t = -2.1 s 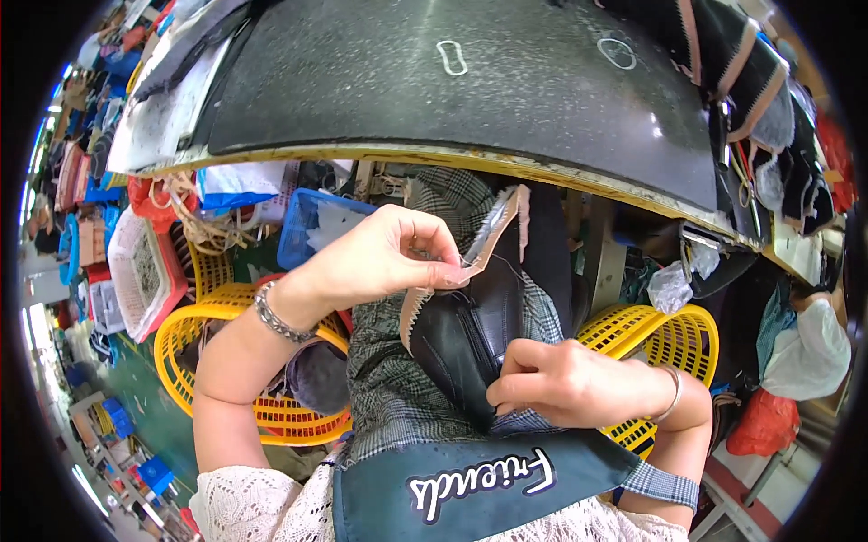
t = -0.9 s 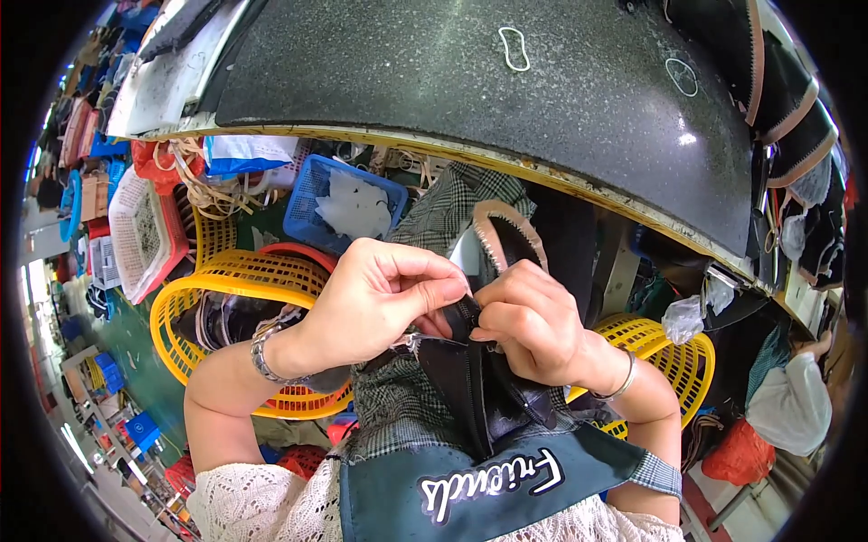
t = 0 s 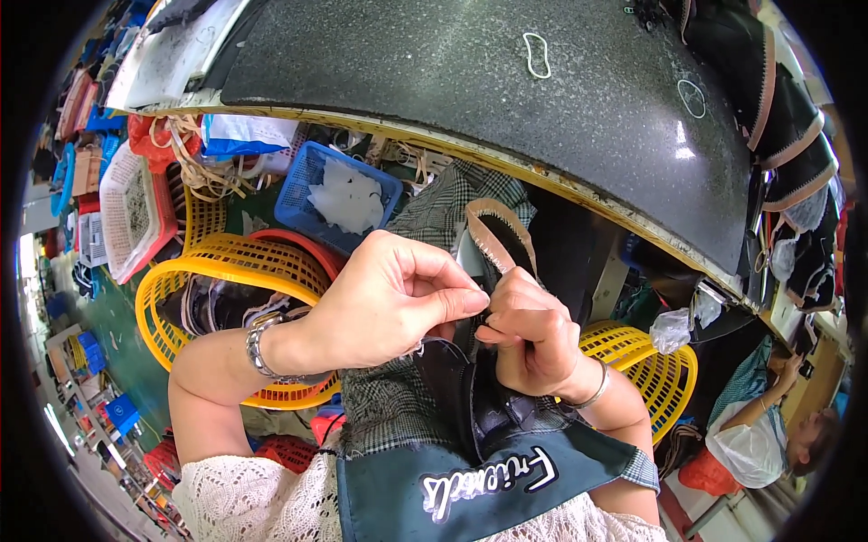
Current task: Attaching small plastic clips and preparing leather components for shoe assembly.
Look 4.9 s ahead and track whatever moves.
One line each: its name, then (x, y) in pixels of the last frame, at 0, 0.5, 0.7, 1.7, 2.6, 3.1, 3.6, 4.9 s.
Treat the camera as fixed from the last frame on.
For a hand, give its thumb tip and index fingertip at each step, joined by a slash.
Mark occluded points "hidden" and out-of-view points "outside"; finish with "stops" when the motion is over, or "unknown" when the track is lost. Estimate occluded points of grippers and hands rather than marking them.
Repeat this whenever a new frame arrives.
black boot upper with tan trim: (486, 355) (487, 353) (486, 353) (484, 292) (425, 188) (398, 153) (820, 299) (688, 214)
nested stack of black boot uppers: (762, 102) (762, 102) (762, 102) (762, 102) (762, 102) (762, 102) (782, 84) (119, 310)
left hand: (476, 303)/(478, 309) (477, 298)/(477, 306) (477, 296)/(477, 304) (505, 327)/(485, 309) (548, 216)/(541, 160) (601, 217)/(600, 164) (700, 66)/outside unknown
right hand: (480, 317)/(492, 323) (478, 318)/(492, 322) (478, 316)/(491, 322) (554, 361)/(581, 344) (574, 190)/(631, 89) (679, 195)/(675, 126) (822, 228)/(819, 245) (334, 368)/(301, 363)

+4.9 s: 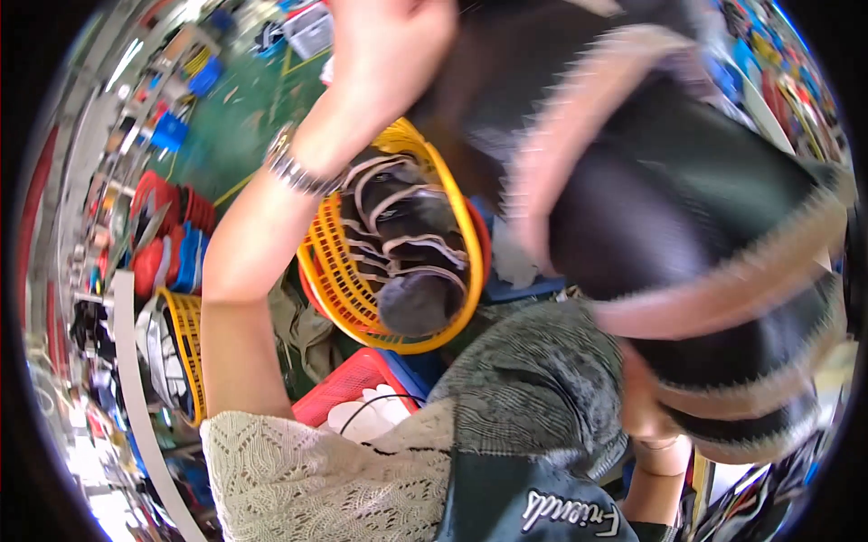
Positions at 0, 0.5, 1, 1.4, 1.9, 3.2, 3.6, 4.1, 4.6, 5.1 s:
black boot upper with tan trim: (743, 427) (406, 299) (412, 302) (412, 302) hidden hidden hidden hidden hidden hidden
nested stack of black boot uppers: (644, 203) (360, 213) (377, 208) (381, 194) stops
black boot upper with gray fur lining: (694, 87) (694, 87) (694, 87) (694, 87) (758, 130) (625, 403) (647, 407) (628, 420) (631, 391) (661, 426)
left hand: outside (396, 252)/(366, 221) (381, 228)/(370, 216) (630, 142)/(653, 108) (679, 90)/(715, 81) (637, 405)/(649, 395) (673, 389)/(676, 386) (622, 398)/(652, 401) (659, 343)/(664, 332) (634, 395)/(632, 398)
right hand: (493, 349)/(490, 323) (383, 319)/(397, 286) (585, 455)/(581, 406) (708, 530)/(732, 485) (778, 371)/(781, 363) (640, 404)/(644, 378) (676, 407)/(682, 403) (639, 396)/(631, 370) (601, 421)/(637, 402) (778, 374)/(781, 372)

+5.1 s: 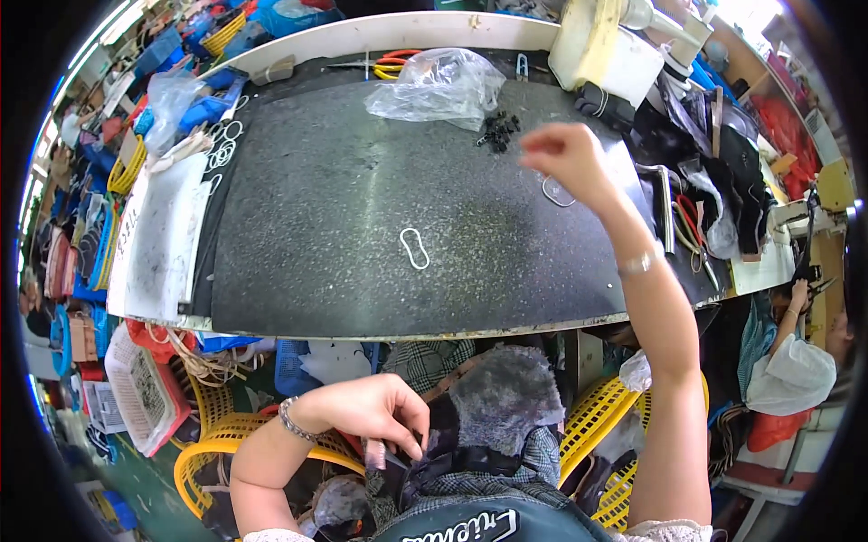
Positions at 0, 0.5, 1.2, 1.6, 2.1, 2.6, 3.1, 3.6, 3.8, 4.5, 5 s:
black boot upper with gray fur lining: (477, 420) (472, 415) (468, 449) (470, 445) (455, 470) (479, 423) (451, 412) (453, 424) stops
small black zipper slider clip: hidden (512, 192) (436, 398) (430, 390) (411, 440) (424, 411) hidden hidden hidden hidden hidden
left hand: (418, 452)/(425, 449) (399, 422)/(406, 414) (448, 419)/(414, 362) (449, 422)/(415, 363) (402, 422)/(406, 407) (410, 409)/(413, 396) (445, 415)/(449, 411) (455, 420)/(459, 415) (457, 424)/(461, 419) (459, 432)/(466, 427) (456, 429)/(456, 425)
right hand: (525, 162)/(526, 152) (515, 202)/(512, 189) (444, 389)/(435, 383) (438, 390)/(434, 384) (427, 434)/(423, 433) (538, 410)/(538, 390) (481, 408)/(477, 405) (457, 395)/(449, 388) (451, 397)/(445, 389) (477, 395)/(467, 383) (463, 396)/(465, 368)

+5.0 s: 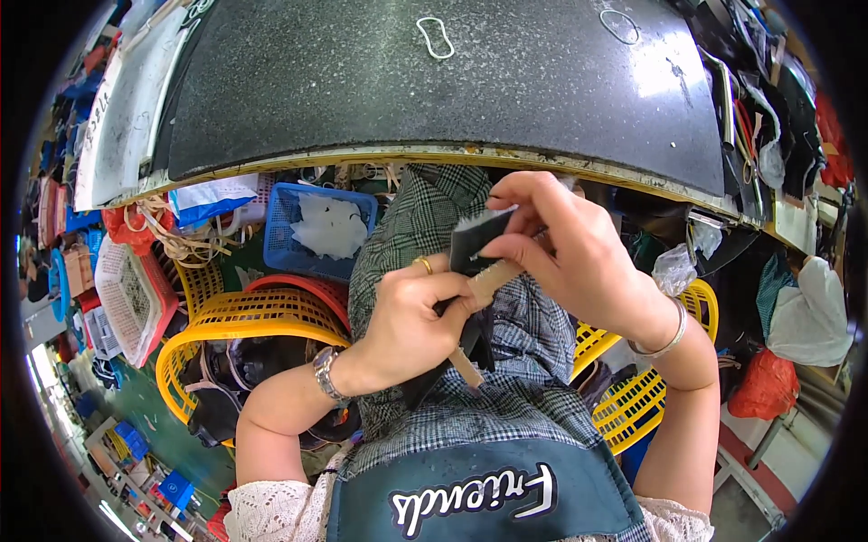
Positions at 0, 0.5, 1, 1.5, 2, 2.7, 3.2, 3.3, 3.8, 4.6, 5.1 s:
black boot upper with gray fur lining: (477, 295) (481, 292) (480, 290) (439, 290) (438, 291) (441, 295) (454, 301) (455, 303) (428, 308) (362, 274) (343, 254)
small black zipper slider clip: hidden hidden hidden hidden hidden hidden hidden hidden hidden (480, 142) (429, 186)
left hand: (475, 295)/(476, 290) (480, 299)/(486, 291) (476, 295)/(479, 285) (410, 271)/(407, 262) (405, 267)/(407, 253) (422, 275)/(428, 258) (428, 252)/(434, 243) (429, 243)/(435, 234) (392, 268)/(409, 268) (467, 274)/(442, 202) (421, 273)/(421, 208)
right hand: (497, 244)/(507, 200) (502, 260)/(489, 239) (483, 275)/(475, 269) (461, 273)/(471, 241) (450, 268)/(456, 231) (454, 263)/(464, 230) (466, 294)/(442, 262) (467, 285)/(446, 248) (488, 389)/(478, 369) (517, 155)/(525, 133) (459, 215)/(515, 124)

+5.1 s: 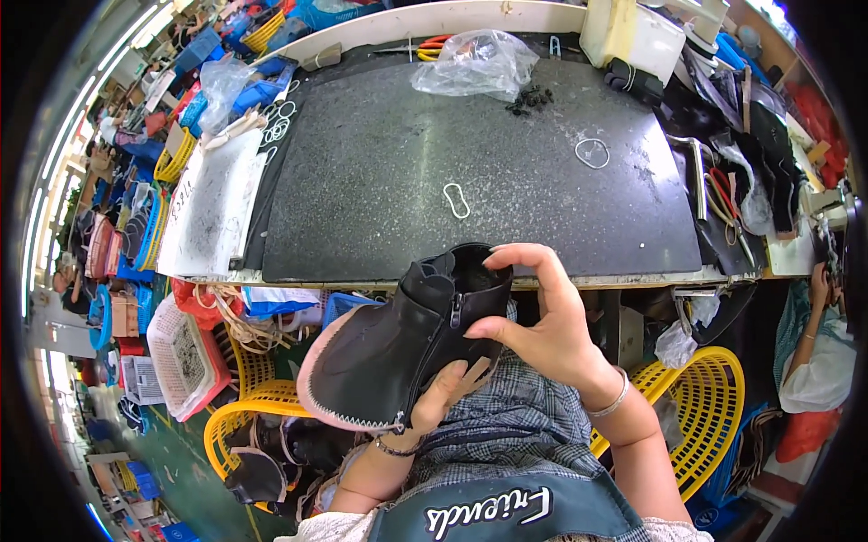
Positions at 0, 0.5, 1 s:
black boot upper with gray fur lining: (404, 346) (565, 5) (576, 12)
left hand: (454, 363)/(455, 320) (494, 294)/(492, 244) (522, 324)/(531, 316)
right hand: (473, 324)/(501, 267) (520, 67)/(534, 40) (525, 45)/(548, 29)

